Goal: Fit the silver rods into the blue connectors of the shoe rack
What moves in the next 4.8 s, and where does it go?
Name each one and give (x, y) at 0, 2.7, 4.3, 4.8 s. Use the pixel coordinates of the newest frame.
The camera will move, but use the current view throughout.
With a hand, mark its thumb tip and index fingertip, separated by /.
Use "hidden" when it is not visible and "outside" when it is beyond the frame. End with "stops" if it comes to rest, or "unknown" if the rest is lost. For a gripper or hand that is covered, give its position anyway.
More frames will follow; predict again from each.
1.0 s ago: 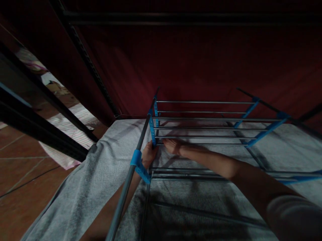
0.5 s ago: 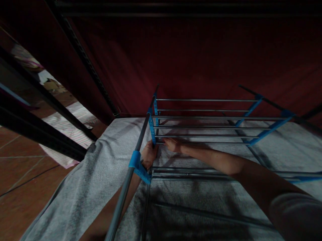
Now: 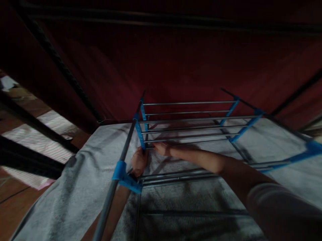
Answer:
silver metal rod: (189, 143) (183, 144) (184, 145) (194, 152)
left hand: (146, 150)/(143, 149) (207, 144)/(210, 142) (209, 148)/(210, 144) (206, 165)/(207, 165)
right hand: (154, 149)/(151, 150) (230, 134)/(230, 135) (228, 139)/(233, 140) (217, 150)/(217, 152)

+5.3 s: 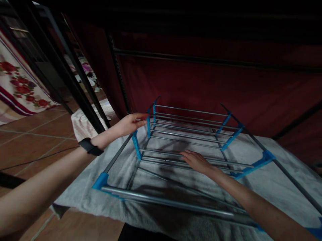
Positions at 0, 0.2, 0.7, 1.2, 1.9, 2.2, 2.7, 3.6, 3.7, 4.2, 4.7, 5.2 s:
silver metal rod: (194, 157) (194, 157) (195, 158) (186, 156) (194, 154) (193, 155) (187, 152) (194, 155) stops
left hand: (147, 121)/(147, 118) (137, 131)/(137, 131) (137, 130)/(142, 135) (137, 129)/(142, 134) (137, 130)/(143, 135) (137, 130)/(143, 135) (138, 129)/(143, 133) (137, 131)/(143, 136) stops
right hand: (183, 158)/(179, 156) (182, 156)/(178, 155) (182, 158)/(179, 157) (181, 157)/(181, 157) (183, 155)/(180, 156) (183, 156)/(180, 156) (182, 155)/(182, 155) (171, 165)/(169, 164) (169, 163)/(168, 164) (168, 160)/(167, 162) (168, 160)/(166, 160) (168, 160)/(165, 158)

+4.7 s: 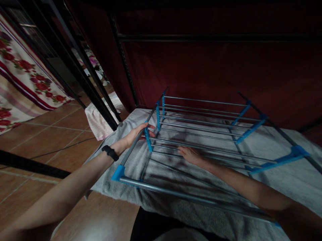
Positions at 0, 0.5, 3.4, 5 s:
right hand: (179, 152)/(177, 152) (179, 152)/(176, 150) (182, 157)/(180, 161) (204, 183)/(206, 185)

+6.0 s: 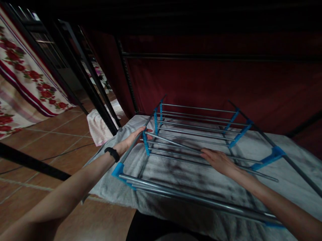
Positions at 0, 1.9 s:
silver metal rod: (206, 154) (198, 140)
right hand: (202, 154)/(201, 156) (199, 142)/(200, 143)

